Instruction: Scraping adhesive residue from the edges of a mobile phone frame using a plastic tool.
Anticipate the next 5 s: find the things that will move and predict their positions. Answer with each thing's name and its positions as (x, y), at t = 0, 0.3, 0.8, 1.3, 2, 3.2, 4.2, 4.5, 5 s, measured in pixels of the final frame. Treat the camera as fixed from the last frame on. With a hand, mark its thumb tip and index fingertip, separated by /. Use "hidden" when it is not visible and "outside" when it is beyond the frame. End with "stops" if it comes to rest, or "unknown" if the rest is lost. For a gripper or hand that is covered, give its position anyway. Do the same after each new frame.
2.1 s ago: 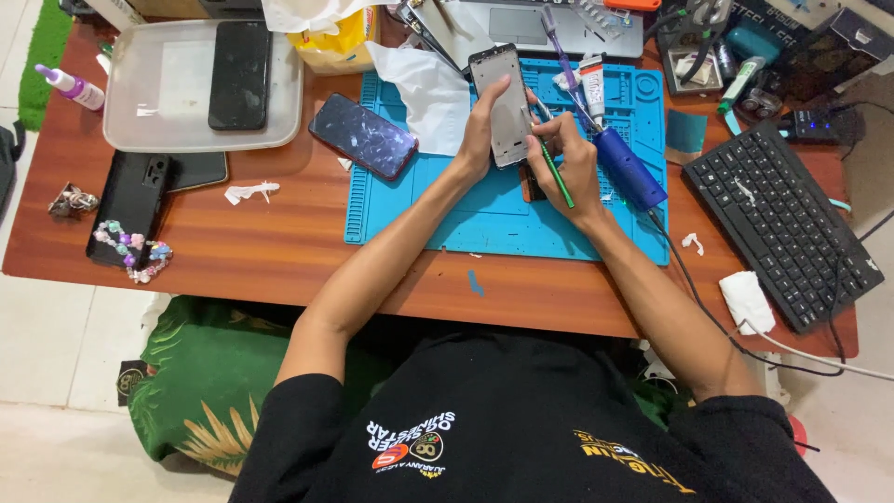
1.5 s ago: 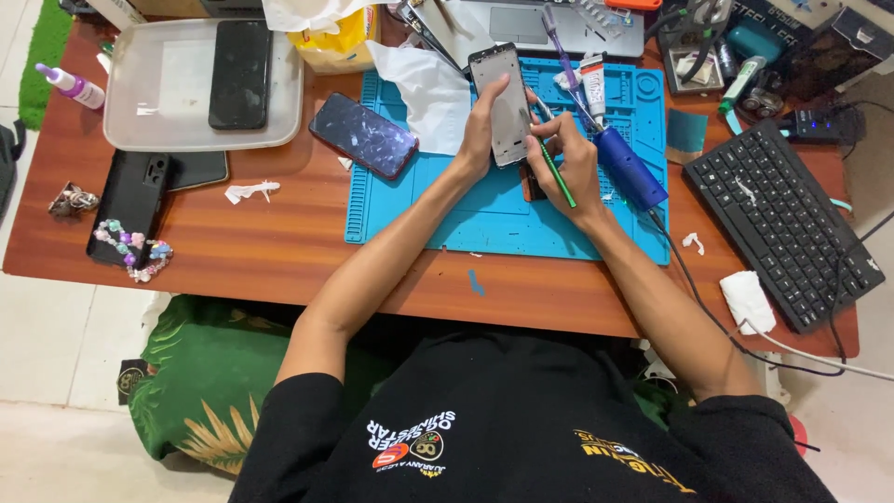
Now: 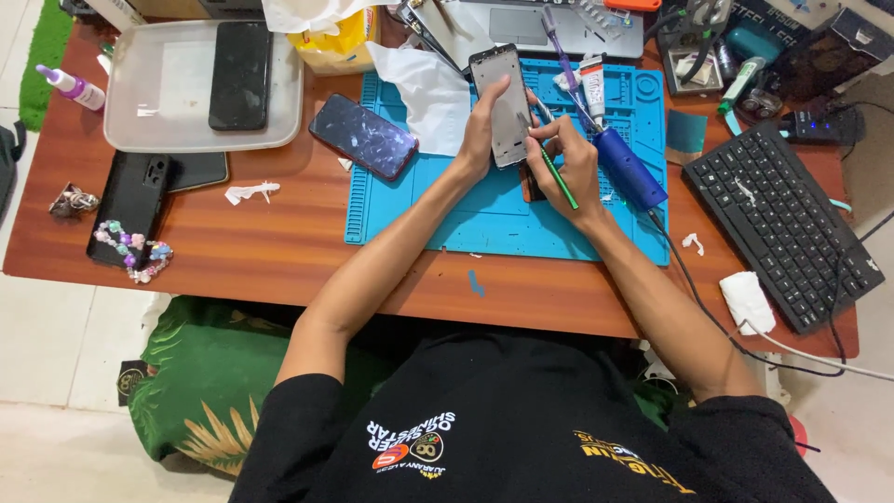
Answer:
left hand: (509, 77)/(535, 101) (509, 78)/(534, 99) (515, 84)/(534, 99) (515, 86)/(532, 101) (517, 84)/(532, 102) (516, 84)/(533, 104) (519, 87)/(530, 103) stops

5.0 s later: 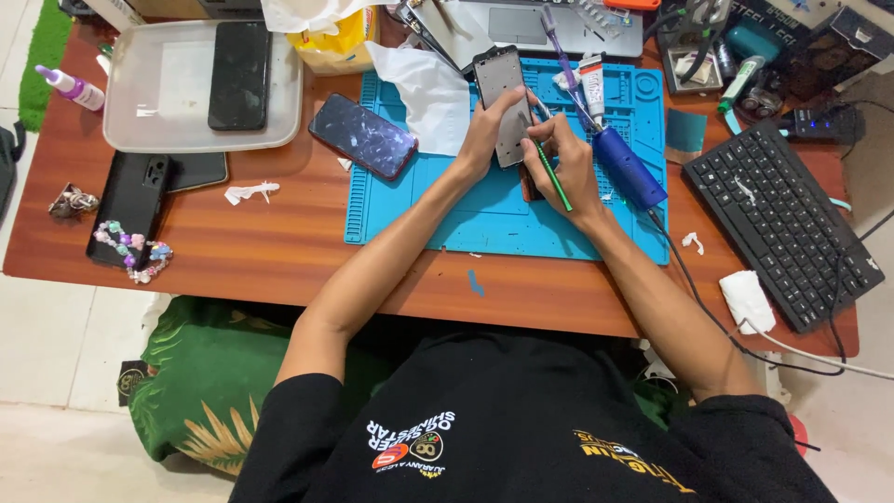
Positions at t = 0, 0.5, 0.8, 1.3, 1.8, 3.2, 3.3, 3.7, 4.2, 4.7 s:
left hand: (521, 89)/(529, 103) (522, 92)/(532, 107) (535, 103)/(536, 98) (527, 95)/(536, 106) (513, 88)/(527, 96) (517, 86)/(533, 104) (521, 87)/(541, 111) (510, 83)/(531, 98) stops
right hand: (523, 142)/(533, 140) (523, 143)/(533, 139) (523, 145)/(534, 140) (533, 135)/(540, 136) (528, 138)/(536, 139) (535, 133)/(541, 134) stops

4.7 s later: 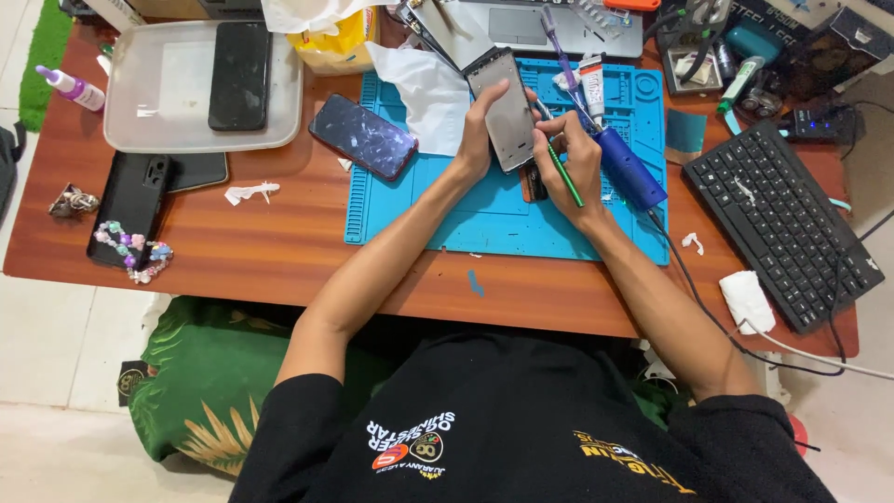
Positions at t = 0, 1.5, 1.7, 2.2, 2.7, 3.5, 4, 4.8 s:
gray phone frame: (503, 110) (508, 120) (510, 122) (508, 119) (509, 124) stops
left hand: (507, 81)/(534, 98) (516, 84)/(534, 106) (519, 87)/(536, 110) (512, 82)/(534, 104) (518, 84)/(537, 109) (521, 89)/(540, 111) stops

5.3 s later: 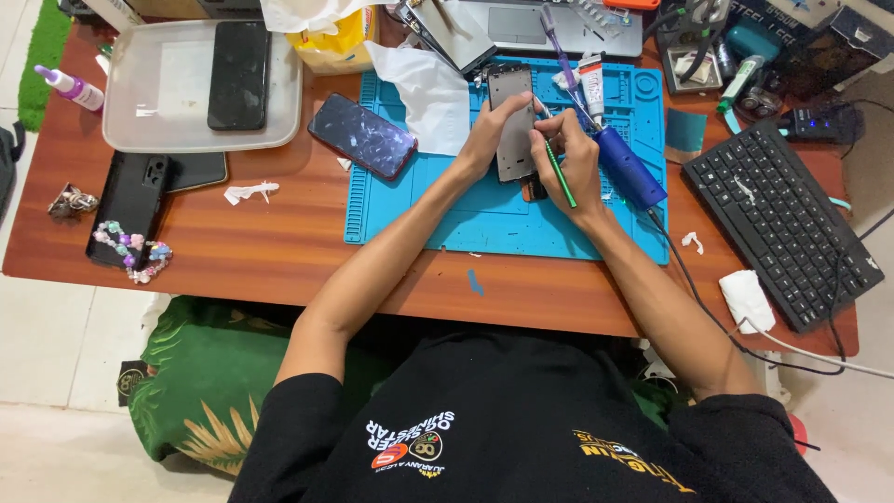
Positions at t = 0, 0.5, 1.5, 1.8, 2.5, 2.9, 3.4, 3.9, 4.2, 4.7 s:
left hand: (527, 94)/(539, 115) (528, 96)/(539, 116) (531, 100)/(539, 117) (530, 99)/(541, 118) (529, 98)/(548, 95) (526, 95)/(546, 98) (500, 69)/(540, 79) (487, 66)/(540, 97) (491, 67)/(533, 102) (479, 67)/(527, 95)

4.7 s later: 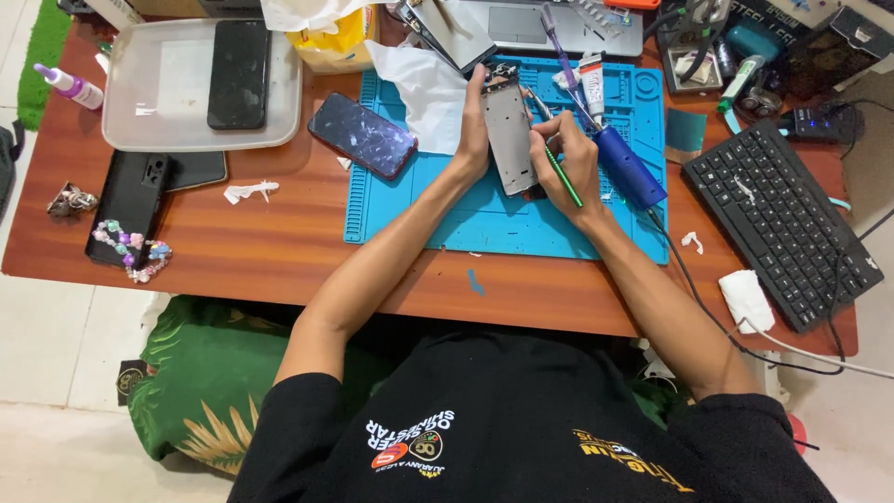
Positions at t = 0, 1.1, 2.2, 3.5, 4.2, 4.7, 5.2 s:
left hand: (480, 67)/(527, 95) (507, 71)/(534, 113) (491, 66)/(532, 105) (513, 73)/(531, 104) (527, 88)/(533, 114) (526, 89)/(529, 109) (524, 88)/(528, 103)

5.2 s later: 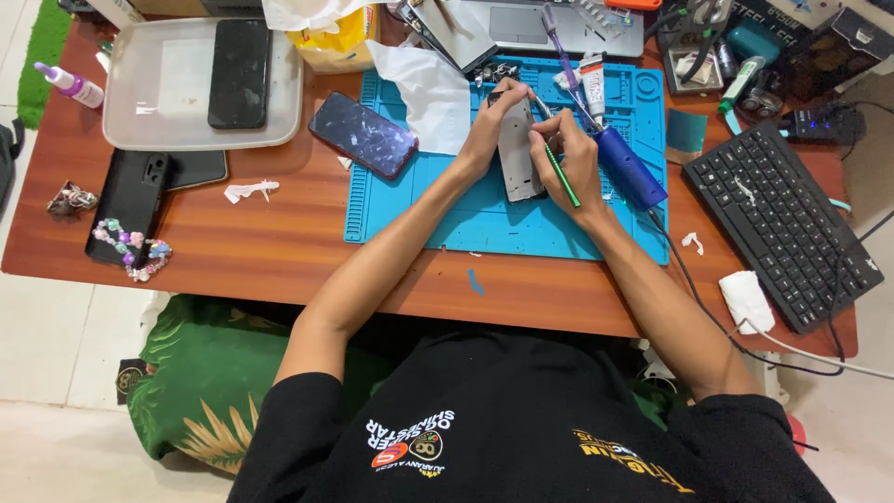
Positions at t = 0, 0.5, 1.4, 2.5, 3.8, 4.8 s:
left hand: (525, 87)/(529, 103) (518, 82)/(528, 98) (525, 80)/(540, 113) (516, 74)/(530, 104) (520, 78)/(537, 110) (495, 68)/(522, 96)

